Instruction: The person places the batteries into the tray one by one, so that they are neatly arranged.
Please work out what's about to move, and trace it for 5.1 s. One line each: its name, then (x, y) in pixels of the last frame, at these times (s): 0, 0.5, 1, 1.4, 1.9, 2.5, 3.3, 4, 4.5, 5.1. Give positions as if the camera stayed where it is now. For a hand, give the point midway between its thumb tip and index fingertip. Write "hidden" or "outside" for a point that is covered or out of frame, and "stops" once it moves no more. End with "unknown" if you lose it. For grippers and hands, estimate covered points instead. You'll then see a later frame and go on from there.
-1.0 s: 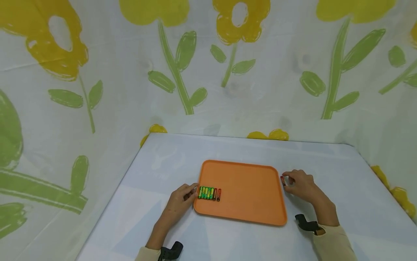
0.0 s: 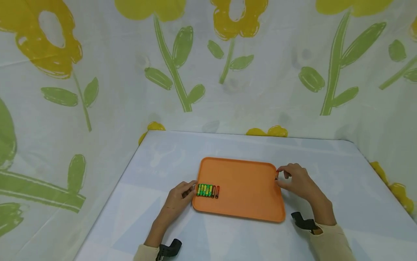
red and black battery: (277, 175) (264, 178) (258, 180) (253, 181) (246, 184) (238, 186) (230, 190) (224, 191) stops
right hand: (276, 179) (264, 182) (257, 184) (252, 186) (244, 188) (237, 191) (228, 194) (222, 195) (219, 195) (222, 193)

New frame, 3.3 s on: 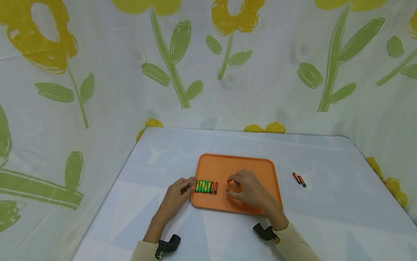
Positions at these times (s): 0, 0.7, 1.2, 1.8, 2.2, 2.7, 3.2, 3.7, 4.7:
red and black battery: (228, 186) (222, 187) stops
right hand: (227, 190) (220, 191) (218, 191) (221, 189) (241, 179) (259, 174) (280, 172) (293, 174) (296, 180)

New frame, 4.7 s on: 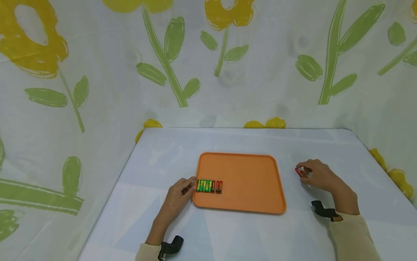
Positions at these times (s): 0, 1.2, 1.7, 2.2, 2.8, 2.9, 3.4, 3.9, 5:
red and black battery: (299, 173) (290, 169) (278, 169) (266, 172) (255, 173) (254, 173) (246, 175) (237, 181) (226, 187)
right hand: (298, 176) (290, 172) (277, 173) (266, 175) (255, 176) (253, 176) (245, 179) (237, 184) (224, 190)

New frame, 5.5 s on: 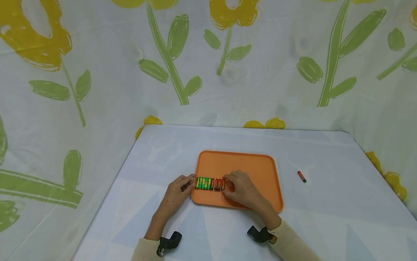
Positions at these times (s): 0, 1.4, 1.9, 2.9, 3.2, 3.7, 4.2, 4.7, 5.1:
red and black battery: (302, 177) (302, 177) (302, 177) (304, 176) (303, 176) (300, 172) (286, 170) (276, 171) (269, 174)
right hand: (221, 188) (270, 169) (290, 168) (302, 178) (302, 179) (298, 176) (285, 174) (275, 175) (267, 177)

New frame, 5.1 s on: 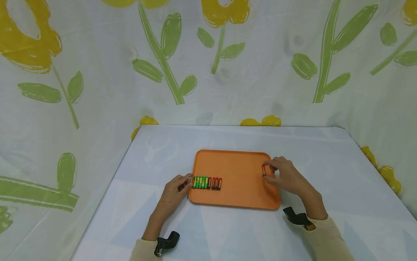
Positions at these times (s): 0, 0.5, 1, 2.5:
red and black battery: (264, 171) (256, 174) (245, 175) (226, 184)
right hand: (263, 175) (254, 177) (244, 180) (224, 188)

